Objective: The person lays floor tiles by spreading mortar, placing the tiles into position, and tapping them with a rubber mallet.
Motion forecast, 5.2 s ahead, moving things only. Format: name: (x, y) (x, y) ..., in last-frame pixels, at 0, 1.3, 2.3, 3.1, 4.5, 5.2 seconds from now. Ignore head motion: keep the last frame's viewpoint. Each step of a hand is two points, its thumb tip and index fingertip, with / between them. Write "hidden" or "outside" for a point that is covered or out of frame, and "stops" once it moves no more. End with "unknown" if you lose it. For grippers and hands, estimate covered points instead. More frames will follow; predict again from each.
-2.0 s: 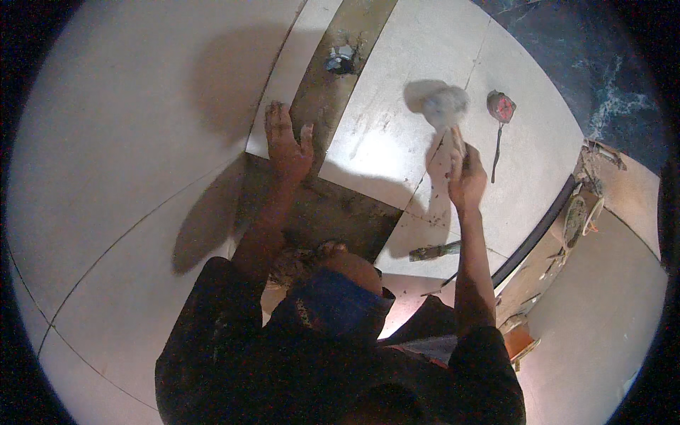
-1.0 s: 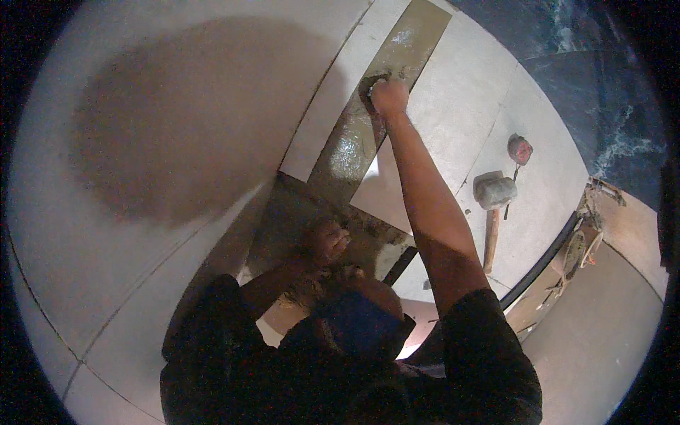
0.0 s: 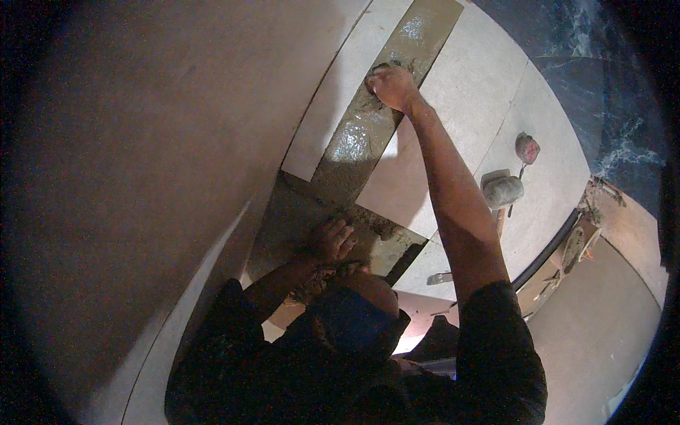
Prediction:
left hand: (352, 242)/(351, 229) (353, 243)/(352, 229) (353, 241)/(351, 228) (348, 236)/(347, 227) (341, 403)/(336, 395) (361, 423)/(350, 408)
right hand: (371, 80)/(373, 81) (393, 73)/(391, 67) (385, 94)/(389, 95) (382, 120)/(371, 104) (569, 287)/(576, 279) (552, 355)/(550, 351)

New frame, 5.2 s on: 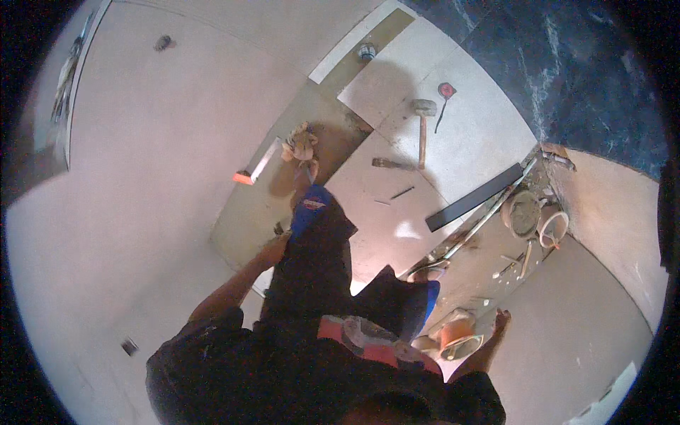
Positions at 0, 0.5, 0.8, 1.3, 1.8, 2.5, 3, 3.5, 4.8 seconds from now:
left hand: (297, 236)/(296, 236) (256, 205)/(254, 205) (246, 225)/(253, 200) (267, 177)/(263, 158) (377, 66)/(374, 65) (372, 66)/(373, 66) (369, 68)/(370, 68) (370, 69)/(371, 69) (368, 56)/(369, 56)
right hand: (506, 310)/(504, 308) (397, 302)/(401, 299) (375, 244)/(380, 243) (353, 161)/(359, 157) (347, 144)/(351, 139) (365, 173)/(363, 169) (358, 171)/(356, 167) (355, 172)/(353, 167) (377, 162)/(379, 160)

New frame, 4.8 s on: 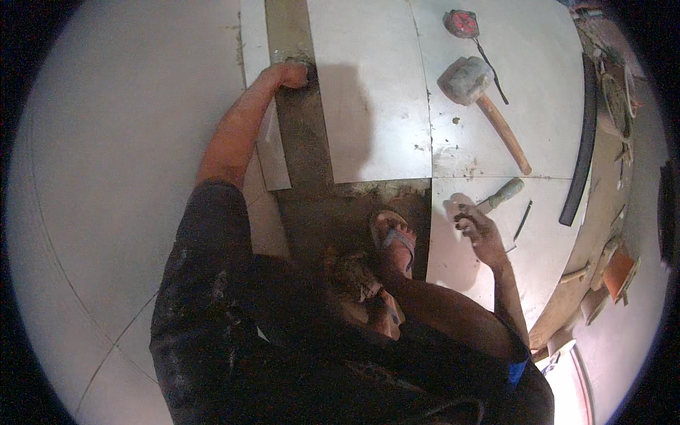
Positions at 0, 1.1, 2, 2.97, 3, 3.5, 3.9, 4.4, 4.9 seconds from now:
crumpled dirty tan rag: (354, 273) (354, 273) (353, 260) (473, 228) (482, 227) (568, 195) (553, 188) stops
left hand: (303, 80)/(304, 78) (333, 230)/(334, 226) (353, 219)/(343, 203) (394, 308)/(396, 295) (393, 309)/(396, 297) (387, 283)/(401, 262) (413, 25)/(405, 3) outside (419, 25)/outside
right hand: (464, 225)/(461, 214) (369, 250)/(365, 236) (374, 258)/(365, 241) (500, 251)/(498, 223) (508, 249)/(507, 220) (566, 212)/(579, 204) (550, 211)/(564, 205) (550, 213)/(565, 206) (554, 211)/(570, 205)

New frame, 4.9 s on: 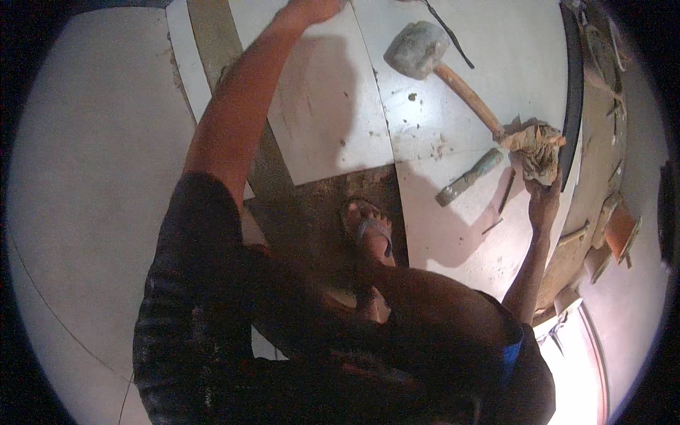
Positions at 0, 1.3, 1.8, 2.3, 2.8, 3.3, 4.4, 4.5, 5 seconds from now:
rubber mallet with wooden handle: (437, 67) (434, 64) (355, 90) (296, 146) (238, 172) (226, 182) (194, 99) (198, 97) (191, 86)
left hand: outside (392, 137)/(378, 80) (320, 133)/(283, 101) (265, 160)/(248, 149) (274, 185)/(276, 182) (271, 189)/(272, 184) (254, 140)/(237, 123) (255, 140)/(237, 124) (253, 140)/(232, 125)
right hand: (538, 175)/(556, 166) (446, 79)/(453, 59) (375, 100)/(380, 82) (314, 150)/(315, 131) (259, 175)/(251, 161) (256, 178)/(247, 167) (220, 104)/(223, 89) (220, 103)/(221, 89) (219, 88)/(227, 78)

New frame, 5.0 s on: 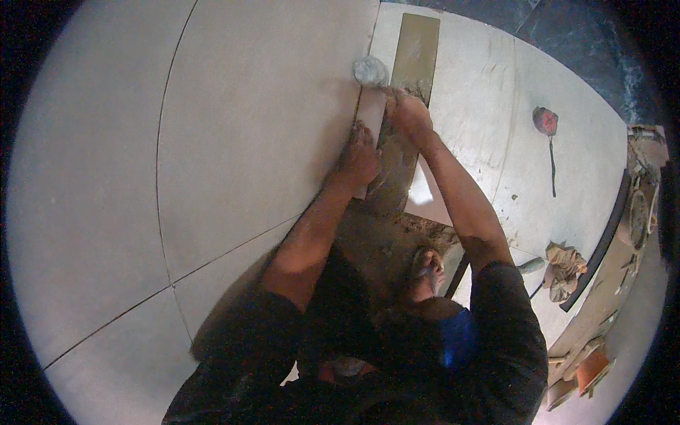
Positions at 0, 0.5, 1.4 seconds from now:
left hand: (380, 155)/(370, 132) (386, 137)/(374, 115) (391, 133)/(378, 112)
right hand: (390, 98)/(396, 95) (392, 88)/(397, 85) (395, 87)/(397, 77)

